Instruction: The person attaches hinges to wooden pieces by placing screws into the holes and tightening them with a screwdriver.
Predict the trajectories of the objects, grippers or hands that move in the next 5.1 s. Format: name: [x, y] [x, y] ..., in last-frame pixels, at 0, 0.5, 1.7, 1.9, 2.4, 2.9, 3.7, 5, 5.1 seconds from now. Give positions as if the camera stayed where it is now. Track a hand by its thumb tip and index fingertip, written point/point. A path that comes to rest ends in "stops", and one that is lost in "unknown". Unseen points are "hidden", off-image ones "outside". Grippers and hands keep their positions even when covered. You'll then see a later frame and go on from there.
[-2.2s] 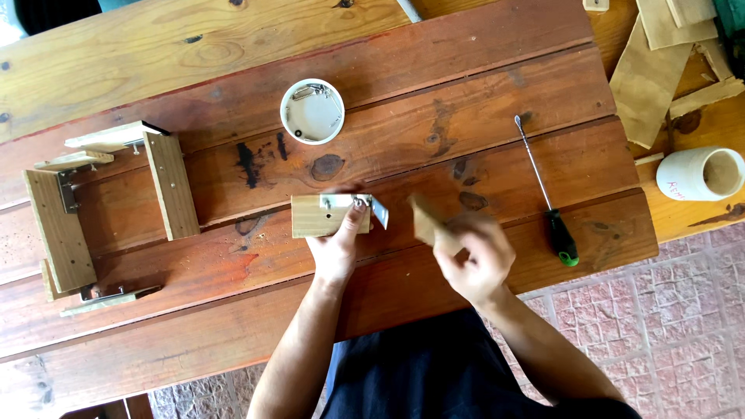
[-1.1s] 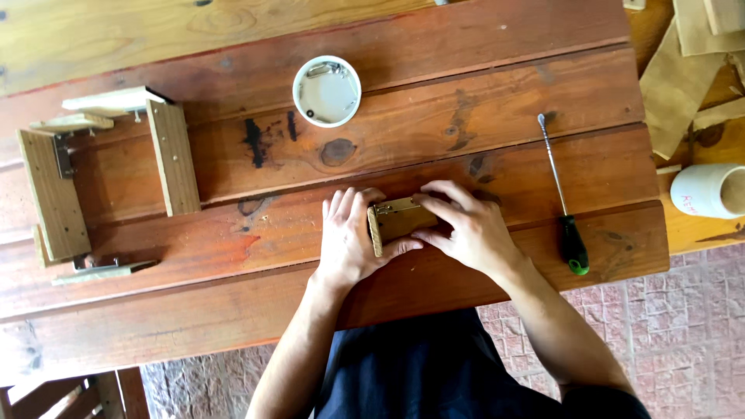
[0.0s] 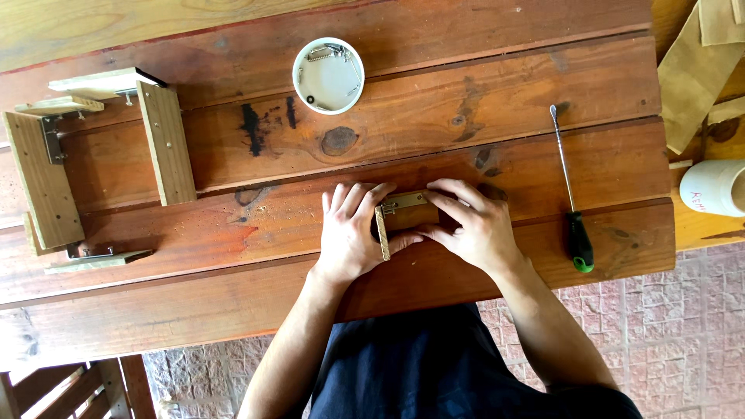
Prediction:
right hand: [419, 222]/[422, 195] [419, 221]/[426, 195] [422, 244]/[419, 194] [419, 227]/[410, 202] [352, 85]/[351, 91] [354, 77]/[372, 85] [419, 199]/[414, 191] [401, 209]/[392, 205] [400, 206]/[390, 204]

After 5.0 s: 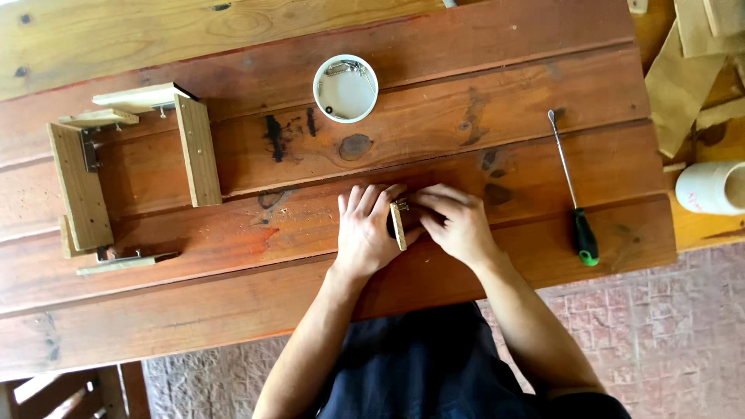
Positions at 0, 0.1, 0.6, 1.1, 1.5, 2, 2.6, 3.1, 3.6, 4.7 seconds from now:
wooden piece with metal bracket: [398, 226] [399, 227] [399, 227] [399, 227] [396, 225] [398, 224] [396, 221] [428, 229] [426, 246] [439, 229]
small flat wooden piece: [413, 216] [414, 217] [411, 216] [411, 217] [408, 217] [409, 218] [429, 210] [467, 202] [455, 207] [450, 178]
screwdriver with black and green handle: [573, 194] [573, 194] [573, 194] [573, 194] [573, 194] [573, 194] [589, 201] [576, 188] [485, 149] [493, 126]
small metal screw: hidden hidden hidden hidden hidden hidden [412, 203] [430, 203] [449, 203] [447, 188]
left hand: [420, 235]/[402, 188] [420, 231]/[403, 189] [421, 229]/[403, 189] [417, 228]/[403, 190] [419, 235]/[400, 192] [418, 234]/[403, 191] [430, 233]/[409, 195] [462, 224]/[443, 194] [453, 226]/[438, 196] [436, 190]/[442, 172]
right hand: [417, 206]/[409, 202] [416, 204]/[407, 202] [414, 205]/[411, 201] [411, 206]/[412, 203] [416, 208]/[411, 207] [416, 208]/[413, 206] [573, 221]/[592, 209] [588, 223]/[589, 212] [463, 200]/[492, 179] [464, 176]/[495, 163]

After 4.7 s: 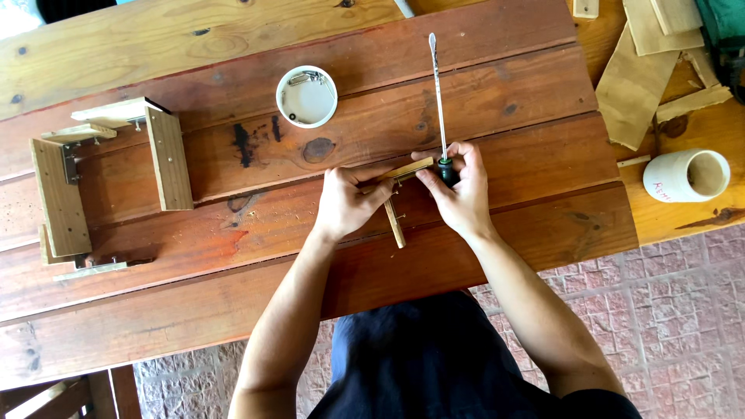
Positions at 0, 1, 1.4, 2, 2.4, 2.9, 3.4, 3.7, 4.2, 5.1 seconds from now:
wooden piece with metal bracket: [393, 221] [397, 212] [399, 211] [399, 208] [397, 210] [398, 211] [389, 213] [394, 218] [388, 226] [357, 240]
small flat wooden piece: [400, 172] [393, 163] [394, 163] [393, 160] [395, 161] [393, 159] [387, 167] [392, 169] [396, 176] [365, 198]
screwdriver with black and green handle: [441, 122] [440, 243] [439, 249] [440, 248] [440, 246] [440, 245] [441, 247] [477, 204] [466, 175] [466, 175]
left hand: [387, 183]/[393, 166] [381, 178]/[383, 162] [380, 176]/[383, 161] [384, 172]/[386, 163] [383, 173]/[387, 168] [384, 171]/[387, 171] [371, 178]/[377, 164] [380, 181]/[386, 168] [381, 188]/[391, 172] [361, 188]/[365, 179]
right hand: [414, 170]/[441, 155] [461, 270]/[453, 261] [447, 276]/[449, 263] [455, 267]/[437, 260] [451, 272]/[443, 255] [460, 263]/[437, 257] [463, 276]/[445, 267] [481, 233]/[486, 214] [449, 194]/[457, 164] [376, 175]/[362, 160]

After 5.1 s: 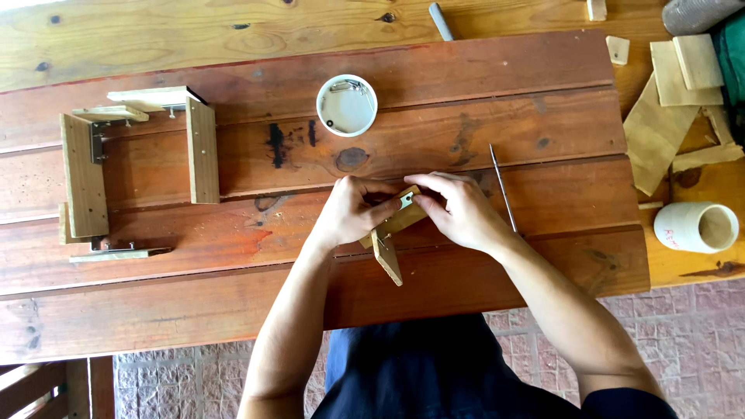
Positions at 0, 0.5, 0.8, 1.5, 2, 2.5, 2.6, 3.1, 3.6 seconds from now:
wooden piece with metal bracket: [387, 256] [381, 241] [371, 228] [369, 223] [372, 221] [409, 245] [415, 249] [432, 250] [425, 258]
small flat wooden piece: [400, 215] [390, 200] [375, 178] [371, 175] [369, 172] [403, 197] [408, 201] [412, 203] [421, 206]
small metal screw: hidden hidden hidden hidden hidden [415, 184] [419, 188] [430, 198] [434, 207]
left hand: [397, 205]/[401, 196] [387, 188]/[389, 179] [368, 170]/[369, 165] [362, 169]/[364, 164] [363, 165]/[363, 156] [401, 193]/[406, 184] [409, 197]/[412, 186] [418, 206]/[418, 190] [419, 211]/[422, 196]
right hand: [415, 195]/[403, 178] [390, 144]/[387, 134] [361, 100]/[359, 95] [325, 96]/[328, 96] [356, 93]/[350, 92] [423, 186]/[419, 181] [427, 190]/[422, 183] [436, 200]/[436, 199] [441, 206]/[443, 200]

